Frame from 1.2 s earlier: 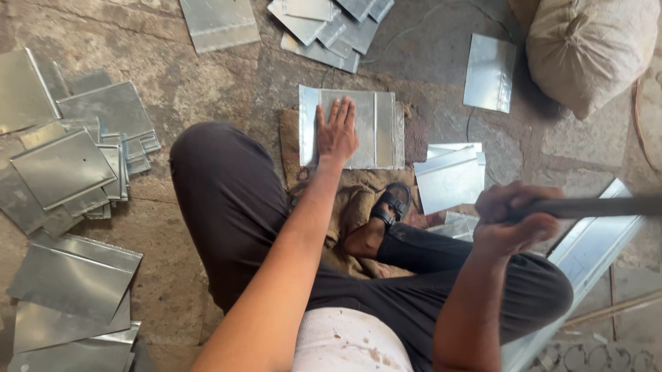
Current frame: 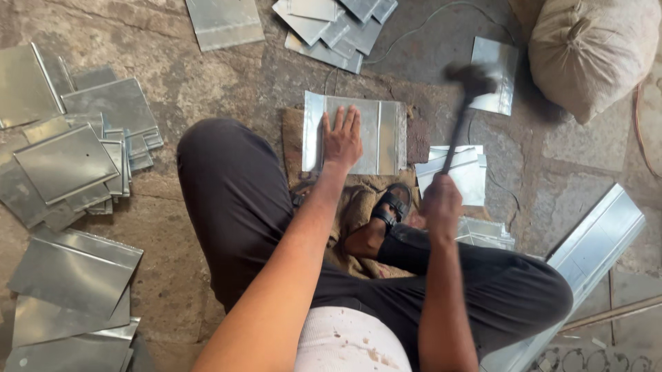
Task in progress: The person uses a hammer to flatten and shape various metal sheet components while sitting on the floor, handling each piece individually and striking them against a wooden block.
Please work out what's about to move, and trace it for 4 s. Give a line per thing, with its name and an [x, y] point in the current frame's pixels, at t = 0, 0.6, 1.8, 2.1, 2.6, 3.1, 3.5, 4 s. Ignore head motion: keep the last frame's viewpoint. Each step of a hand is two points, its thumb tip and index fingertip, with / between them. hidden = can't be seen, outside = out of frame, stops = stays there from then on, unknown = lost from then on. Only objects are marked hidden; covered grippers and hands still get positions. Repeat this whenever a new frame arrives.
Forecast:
hammer: [457, 126] [409, 139] [479, 166] [432, 116] [401, 140] [490, 146] [473, 104] [422, 179]
left hand: [360, 131]/[360, 103] [355, 125]/[359, 103] [361, 136]/[360, 109] [364, 137]/[361, 109] [364, 135]/[361, 109] [363, 134]/[360, 109] [363, 126]/[362, 99] [366, 115]/[366, 89]
right hand: [446, 178]/[434, 191] [406, 178]/[399, 195] [447, 178]/[426, 179] [436, 164]/[422, 178] [405, 168]/[394, 183] [454, 163]/[431, 169] [454, 163]/[436, 171] [399, 206]/[405, 208]

